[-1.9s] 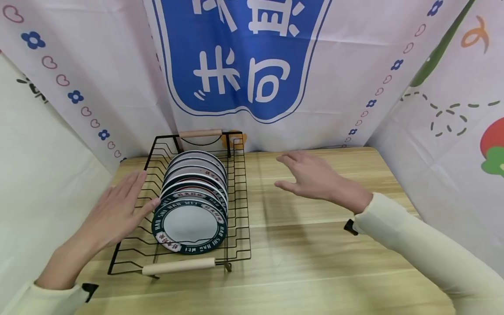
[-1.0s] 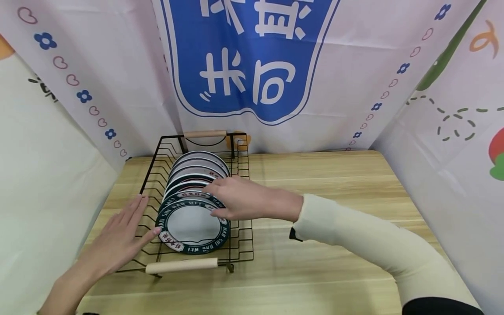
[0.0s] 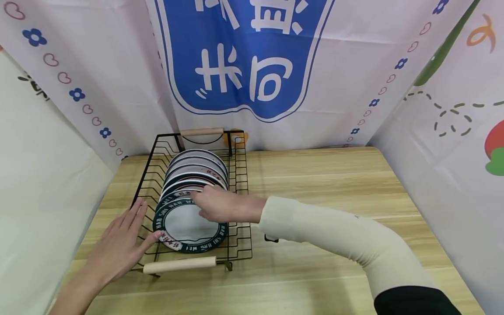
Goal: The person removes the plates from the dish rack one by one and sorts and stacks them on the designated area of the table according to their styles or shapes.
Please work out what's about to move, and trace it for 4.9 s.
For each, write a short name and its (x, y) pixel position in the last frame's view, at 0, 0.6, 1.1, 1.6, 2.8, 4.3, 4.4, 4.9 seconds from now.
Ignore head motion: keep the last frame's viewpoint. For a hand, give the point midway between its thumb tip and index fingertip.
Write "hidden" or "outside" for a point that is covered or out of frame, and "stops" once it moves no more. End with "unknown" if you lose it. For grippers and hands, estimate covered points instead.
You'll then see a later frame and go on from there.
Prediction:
white plate with green lettered rim: (190, 224) (193, 223) (198, 201) (231, 171) (360, 142) (366, 169) stops
right hand: (189, 206) (195, 206) (208, 190) (244, 162) (371, 146) (375, 181) (375, 181) (372, 184)

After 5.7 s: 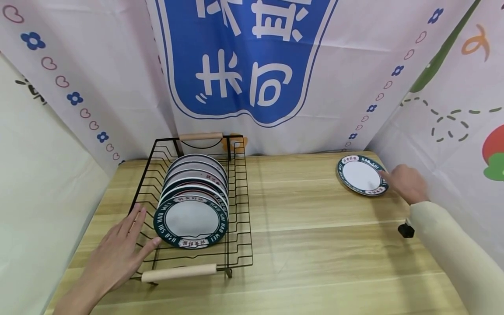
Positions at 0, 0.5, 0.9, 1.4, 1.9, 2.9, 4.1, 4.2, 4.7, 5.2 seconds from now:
white plate with green lettered rim: (191, 220) (191, 220) (191, 220) (191, 220) (191, 220) (190, 219) (190, 218) (190, 216) (192, 202) (223, 176)
right hand: (378, 178) (333, 159) (287, 155) (234, 178) (198, 204) (191, 210) (192, 204) (191, 203) (198, 190) (232, 169)

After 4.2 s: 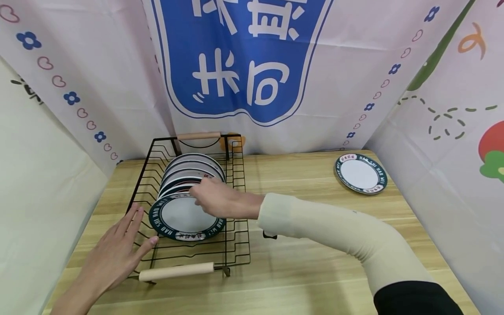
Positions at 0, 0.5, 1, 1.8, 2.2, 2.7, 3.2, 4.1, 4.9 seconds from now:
white plate with green lettered rim: (187, 215) (190, 202) (220, 175) (303, 136) (345, 132) (372, 146) (376, 163) (372, 175) (361, 173)
right hand: (188, 202) (195, 189) (229, 168) (314, 136) (356, 132) (384, 149) (388, 167) (384, 185) (368, 186)

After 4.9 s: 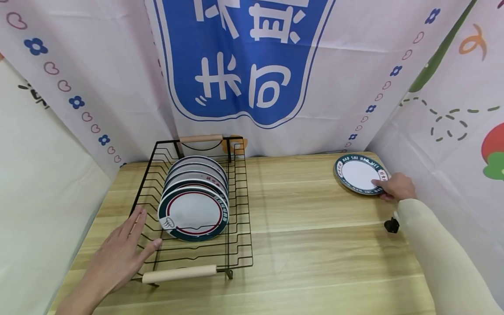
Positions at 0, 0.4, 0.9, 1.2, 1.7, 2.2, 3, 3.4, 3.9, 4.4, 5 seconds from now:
green-rimmed plate with red ring: (194, 213) (194, 213) (194, 213) (194, 213) (194, 213) (194, 213) (192, 213) (192, 212) (193, 199) (213, 170) (272, 139)
right hand: (371, 187) (374, 181) (341, 165) (297, 160) (234, 181) (198, 198) (192, 198) (194, 199) (201, 189) (226, 161) (284, 136)

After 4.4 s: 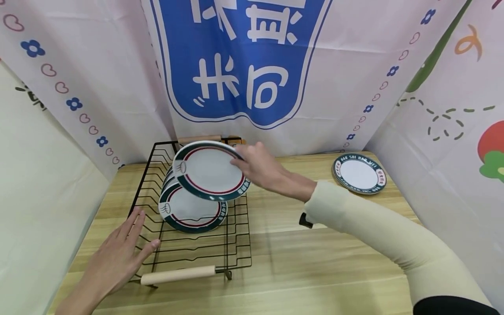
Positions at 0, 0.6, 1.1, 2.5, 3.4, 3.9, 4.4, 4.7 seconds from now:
green-rimmed plate with red ring: (211, 171) (269, 140) (290, 160) (287, 179) stops
right hand: (224, 161) (282, 136) (301, 158) (302, 183) (295, 173) (262, 158) (222, 167) (199, 179)

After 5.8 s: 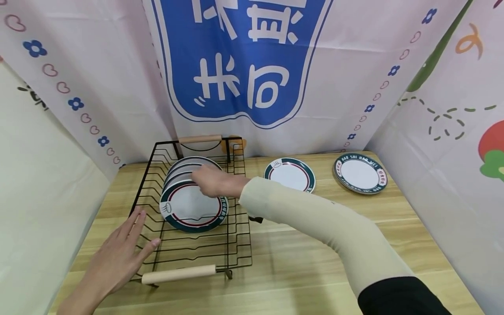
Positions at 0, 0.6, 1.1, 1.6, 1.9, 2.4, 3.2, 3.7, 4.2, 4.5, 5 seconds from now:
green-rimmed plate with red ring: (194, 205) (192, 200) (194, 179) (230, 152) (259, 147) (297, 153) (309, 171) (300, 176) (291, 177) stops
right hand: (192, 187) (192, 184) (200, 165) (240, 142) (269, 139) (306, 149) (319, 169) (312, 179) (304, 185) (303, 185) (285, 166)

